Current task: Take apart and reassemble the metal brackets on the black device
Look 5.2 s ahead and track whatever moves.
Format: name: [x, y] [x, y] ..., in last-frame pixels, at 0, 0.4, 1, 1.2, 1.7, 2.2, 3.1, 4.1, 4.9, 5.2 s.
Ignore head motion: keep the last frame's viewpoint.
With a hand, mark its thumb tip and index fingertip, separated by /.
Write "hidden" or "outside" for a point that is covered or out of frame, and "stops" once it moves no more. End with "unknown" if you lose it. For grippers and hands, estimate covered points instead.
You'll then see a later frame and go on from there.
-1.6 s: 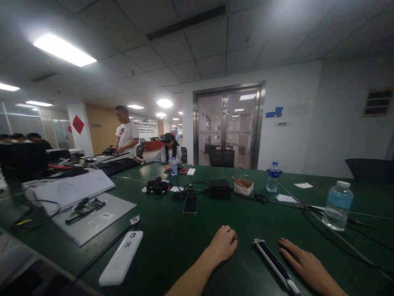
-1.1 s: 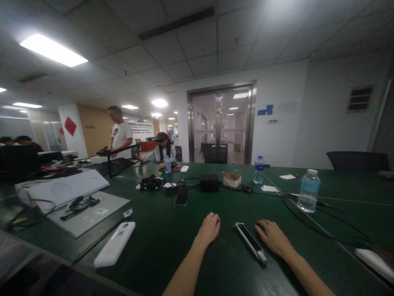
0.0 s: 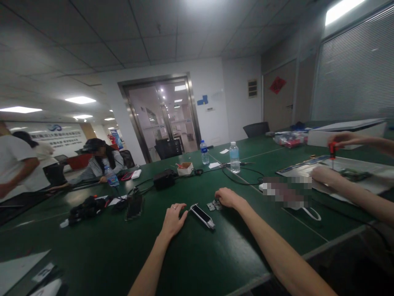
black device with silver metal frame: [202, 216] [201, 216] [199, 221] [199, 223] [201, 226] stops
left hand: [187, 211]/[187, 206] [188, 210]/[192, 207] [188, 211]/[193, 209] [189, 212]/[193, 210] [191, 214]/[195, 212] stops
right hand: [222, 198]/[216, 199] [222, 200]/[216, 201] [222, 201]/[217, 202] [222, 203]/[217, 203] [216, 202]/[216, 201] [204, 209]/[201, 210] [205, 209]/[203, 210] [203, 212]/[203, 210] [207, 210]/[202, 210] [206, 210]/[202, 210]

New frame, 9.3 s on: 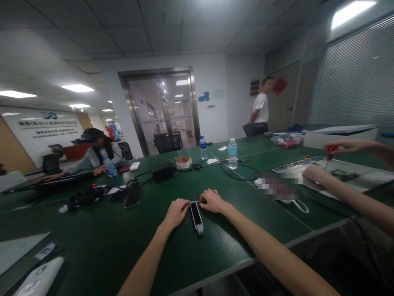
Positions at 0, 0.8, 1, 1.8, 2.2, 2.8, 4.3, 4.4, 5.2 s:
right hand: [200, 205]/[201, 205] [201, 199]/[199, 200] [200, 201]/[198, 201] [199, 202]/[198, 202] [199, 202]/[198, 202] [198, 201]/[196, 202] [199, 202]/[199, 200] [203, 196]/[202, 194] [220, 195]/[217, 197]

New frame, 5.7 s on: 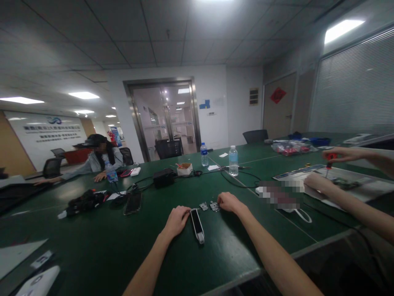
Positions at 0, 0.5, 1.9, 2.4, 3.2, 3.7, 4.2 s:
right hand: [223, 205]/[218, 205] [220, 206]/[222, 206] [201, 209]/[199, 209] [202, 207]/[200, 205] [219, 203]/[219, 203] [219, 206]/[220, 207] [218, 206]/[219, 208]

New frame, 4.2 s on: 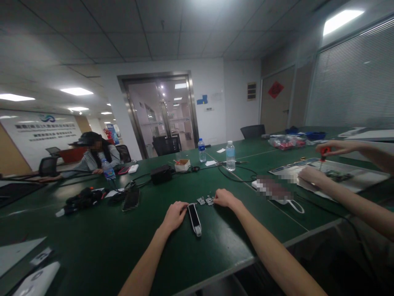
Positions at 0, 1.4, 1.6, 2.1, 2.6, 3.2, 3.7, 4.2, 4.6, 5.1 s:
right hand: [215, 201]/[217, 203] [220, 201]/[217, 201] [220, 200]/[219, 200] [216, 202]/[218, 202] [207, 197]/[205, 196] [199, 204]/[197, 204] [199, 205]/[196, 205] [199, 207]/[196, 205] [200, 207]/[197, 205] [216, 198]/[213, 197]

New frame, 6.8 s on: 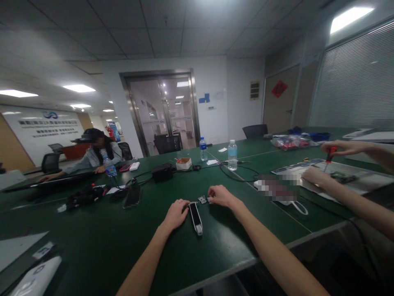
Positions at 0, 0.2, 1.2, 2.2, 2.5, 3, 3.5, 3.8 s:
right hand: [211, 199]/[209, 197] [205, 200]/[202, 200] [200, 203]/[197, 203] [199, 204]/[196, 203] [199, 204]/[196, 203] [202, 203]/[200, 203] stops

